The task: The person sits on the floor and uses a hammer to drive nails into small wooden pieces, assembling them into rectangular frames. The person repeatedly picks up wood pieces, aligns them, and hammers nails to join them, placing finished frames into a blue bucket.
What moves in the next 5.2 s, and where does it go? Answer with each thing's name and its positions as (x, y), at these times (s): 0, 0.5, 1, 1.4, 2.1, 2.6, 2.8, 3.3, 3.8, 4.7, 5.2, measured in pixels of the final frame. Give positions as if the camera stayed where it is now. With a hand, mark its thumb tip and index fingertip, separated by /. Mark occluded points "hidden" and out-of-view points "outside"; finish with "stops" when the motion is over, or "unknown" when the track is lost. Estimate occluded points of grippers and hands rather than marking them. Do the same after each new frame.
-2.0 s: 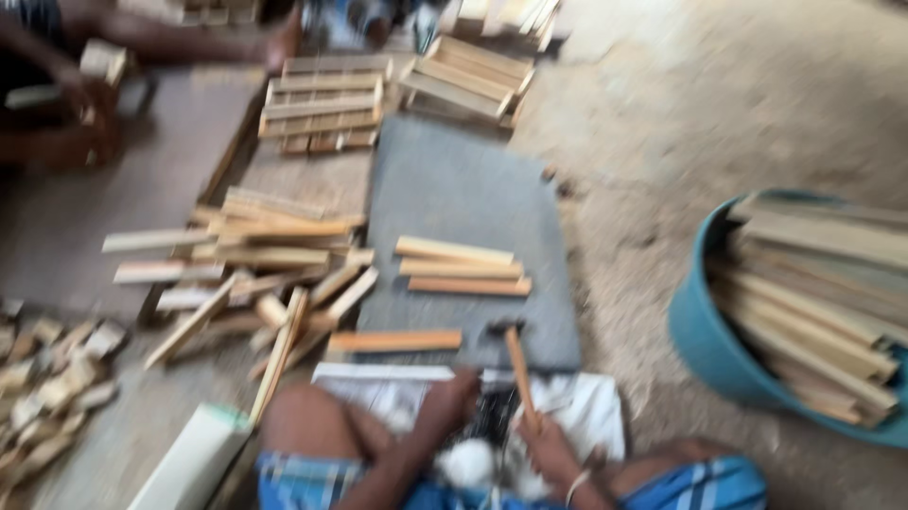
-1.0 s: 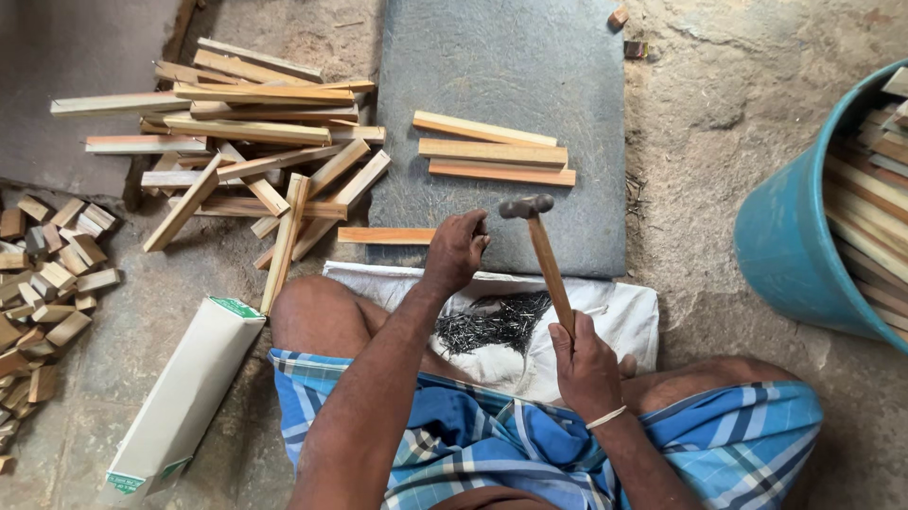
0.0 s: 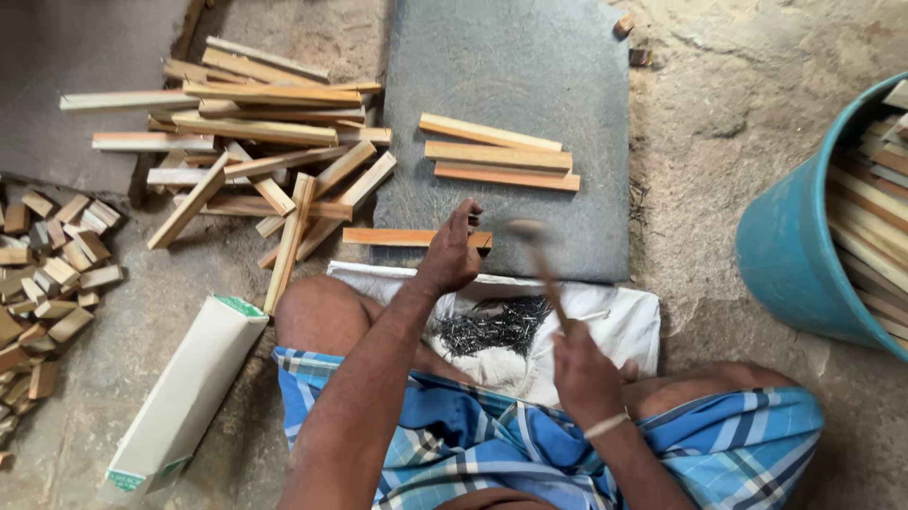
wooden-handled hammer: (546, 280) (535, 267) (570, 277) (541, 285) (549, 278) (549, 279) (551, 277) (553, 280) (530, 276) (531, 268) (601, 264)
orange-brown wooden slat: (417, 238) (416, 238) (435, 217) (420, 241) (420, 241) (420, 241) (420, 241) (417, 237) (414, 239) (409, 243) (237, 112)
left hand: (461, 247)/(473, 197) (479, 246)/(480, 203) (383, 184)/(362, 174) (489, 304)/(490, 298) (509, 335)/(506, 325) (494, 272)/(504, 263) (493, 252)/(504, 240) (482, 233)/(486, 216) (479, 232)/(482, 221) (475, 244)/(476, 212) (391, 177)/(377, 144)
right hand: (556, 336)/(570, 319) (550, 328)/(565, 315) (563, 327)/(561, 342) (548, 336)/(547, 348) (540, 334)/(543, 343) (543, 332)/(543, 342) (545, 331)/(545, 343) (543, 328)/(545, 340) (547, 335)/(564, 336) (552, 332)/(568, 334) (590, 306)/(581, 316)

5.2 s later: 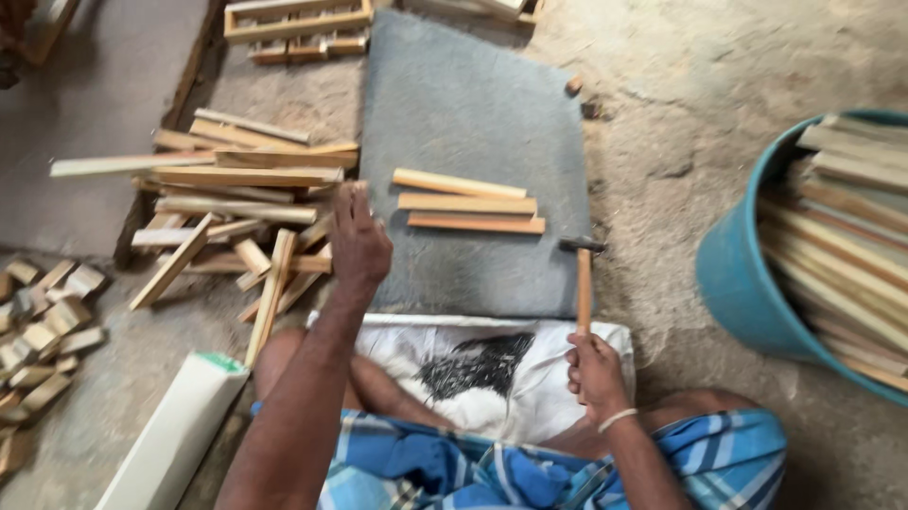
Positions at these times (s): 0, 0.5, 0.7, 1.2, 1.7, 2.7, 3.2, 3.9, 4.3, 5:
wooden-handled hammer: (583, 290) (551, 295) (550, 309) (565, 309) (533, 328) (537, 309) (516, 302) (524, 301) (554, 304) (526, 313)
reddish-orange wooden slat: (475, 222) (437, 260) (438, 279) (430, 280) (412, 294) (400, 278) (400, 276) (403, 280) (407, 253) (406, 281)
left hand: (378, 221)/(363, 192) (389, 274)/(367, 259) (373, 292)/(376, 280) (376, 281)/(371, 272) (523, 392)/(526, 390) (467, 271)/(469, 259) (468, 273)/(465, 258) (469, 280)/(467, 255) (361, 223)/(345, 211) (486, 364)/(494, 360)
right hand: (577, 332)/(569, 342) (552, 347)/(554, 363) (554, 353)/(554, 368) (566, 357)/(565, 373) (539, 374)/(538, 378) (538, 358)/(535, 369) (536, 358)/(550, 346) (537, 362)/(552, 359) (550, 352)/(551, 367) (530, 363)/(534, 375)

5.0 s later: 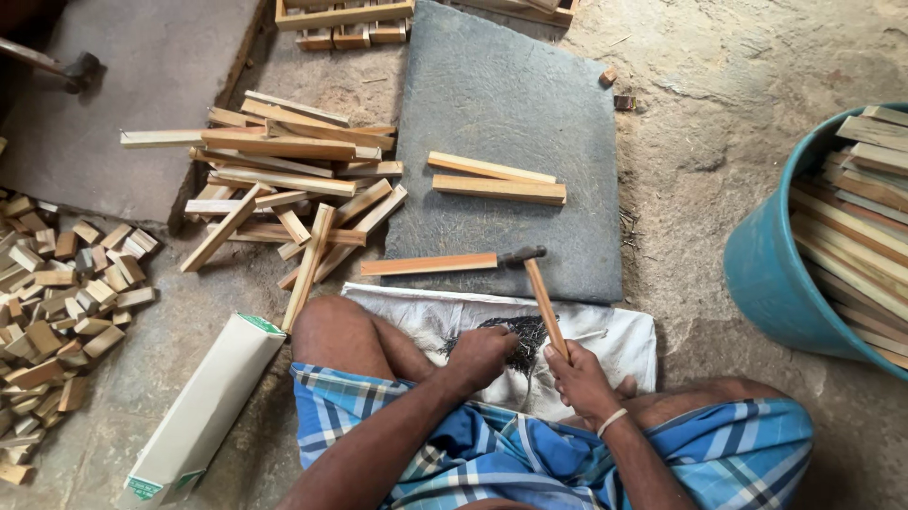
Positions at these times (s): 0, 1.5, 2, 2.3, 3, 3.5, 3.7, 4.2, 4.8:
wooden-handled hammer: (543, 300) (535, 289) (598, 317) (555, 286) (568, 300) (568, 295) (569, 297) (549, 315) (559, 303)
reddish-orange wooden slat: (428, 264) (415, 261) (420, 265) (416, 272) (185, 164) stops
tan wooden slat: (498, 188) (498, 188) (498, 188) (498, 188) (498, 188) (499, 208) (464, 255) (439, 264) (439, 264)
left hand: (501, 348)/(509, 345) (479, 257)/(482, 243) (469, 257)/(469, 227) (461, 277)/(470, 252) (465, 218)/(459, 181) (451, 223)/(457, 213) (430, 253)/(426, 237) (522, 362)/(526, 355) (505, 327)/(507, 319)
right hand: (545, 348)/(548, 361) (546, 346)/(561, 341) (560, 353)/(571, 345) (564, 349)/(573, 353) (553, 348)/(553, 359) (552, 338)/(554, 350) (553, 339)/(554, 348) (541, 360)/(545, 368) (550, 348)/(551, 359)

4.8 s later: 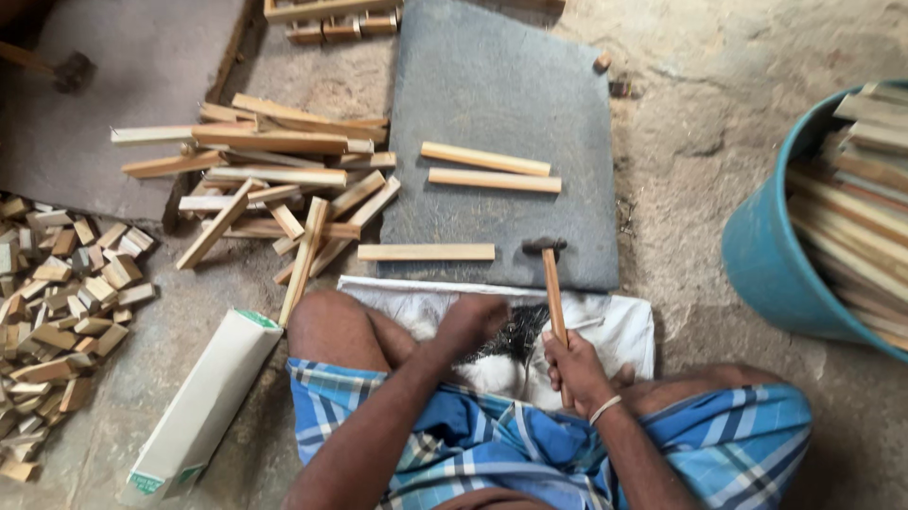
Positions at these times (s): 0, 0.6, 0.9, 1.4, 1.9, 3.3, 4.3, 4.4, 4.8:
wooden-handled hammer: (553, 290) (554, 286) (549, 270) (627, 310) (572, 283) (547, 288) (532, 280) (548, 269) (526, 277)
left hand: (500, 314)/(502, 307) (488, 241)/(491, 227) (485, 242)/(489, 228) (478, 243)/(479, 218) (478, 220)/(488, 215) (471, 250)/(474, 245) (486, 250)/(485, 235) (482, 249)/(485, 232) (469, 248)/(473, 218)
right hand: (545, 335)/(546, 346) (549, 330)/(548, 342) (553, 330)/(564, 324) (587, 345)/(594, 329) (564, 328)/(567, 343) (540, 338)/(544, 345) (546, 331)/(560, 332) (560, 331)/(568, 326) (546, 336)/(557, 331)

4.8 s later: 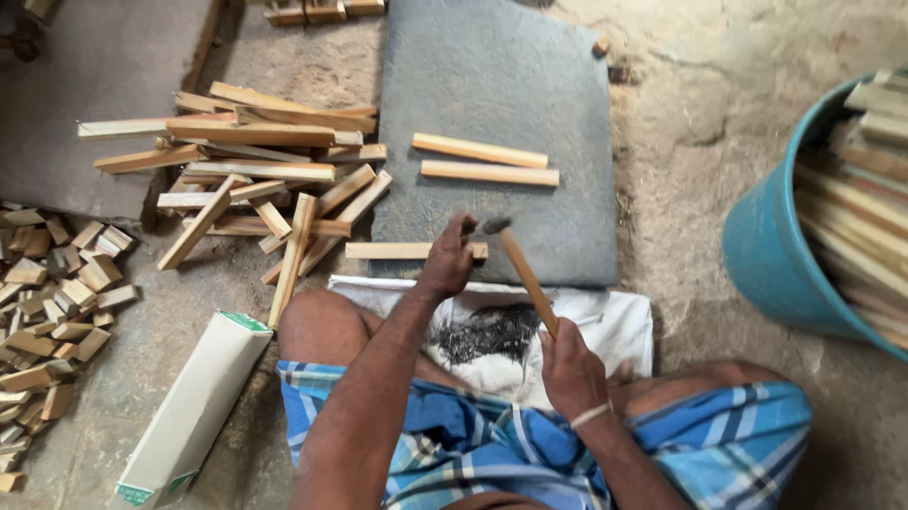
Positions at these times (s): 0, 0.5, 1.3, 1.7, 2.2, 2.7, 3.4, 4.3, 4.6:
wooden-handled hammer: (526, 276) (581, 292) (574, 276) (568, 286) (532, 289) (557, 287) (550, 279) (536, 273) (563, 277)
tan wooden slat: (416, 251) (260, 157) (240, 134) stops
pale peach wooden slat: (490, 173) (490, 173) (510, 189) (454, 253) (419, 247) (419, 247) (415, 246) (411, 247) (419, 184)
left hand: (467, 246)/(472, 214) (342, 205)/(337, 175) (472, 204)/(474, 220) (413, 271)/(414, 251) (508, 333)/(513, 325) (477, 279)/(483, 270) (479, 241)/(480, 224) (475, 252)/(480, 225) (440, 183)/(430, 170)
right hand: (547, 338)/(558, 332) (568, 341)/(571, 358) (558, 328)/(560, 340) (556, 335)/(556, 344) (528, 339)/(531, 345) (545, 338)/(548, 348) (546, 330)/(553, 338) (551, 329)/(562, 326) (559, 330)/(558, 340)

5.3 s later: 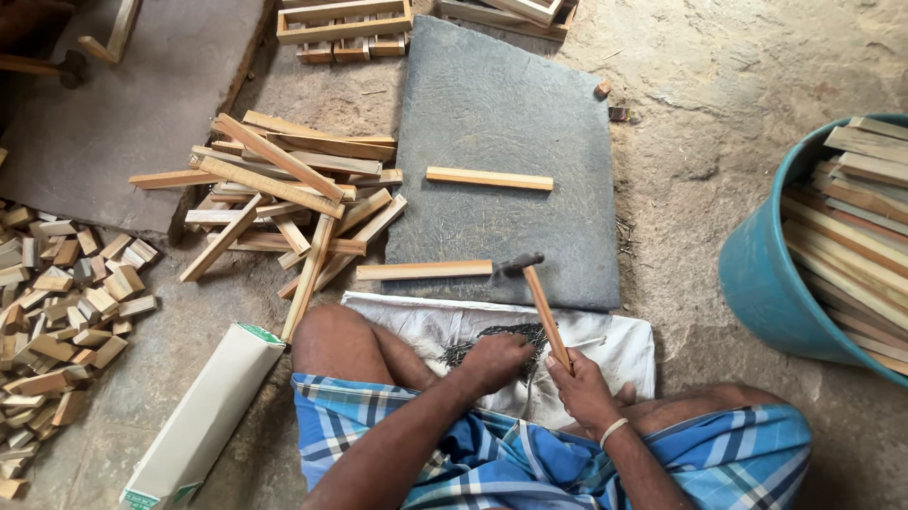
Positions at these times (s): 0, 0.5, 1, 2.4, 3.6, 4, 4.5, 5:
wooden-handled hammer: (543, 309) (551, 310) (549, 307) (567, 306) (569, 307) (572, 312) (552, 325) (556, 318)
pale peach wooden slat: (424, 269) (424, 269) (417, 273) (414, 278) (211, 149) stops
pale yellow wooden slat: (490, 178) (490, 178) (490, 178) (490, 178) (488, 237) (456, 266) (440, 282) (440, 282)
left hand: (519, 368)/(526, 359) (500, 323)/(507, 323) (479, 267)/(483, 251) (464, 280)/(483, 264) (448, 250)/(454, 262) (428, 269)/(425, 268) (524, 372)/(526, 360) (517, 353)/(513, 341)
right hand: (547, 362)/(547, 368) (545, 360)/(548, 367) (546, 354)/(546, 368) (571, 353)/(571, 355) (556, 352)/(556, 362) (561, 355)/(562, 366) (551, 371)/(552, 383) (550, 361)/(550, 372)

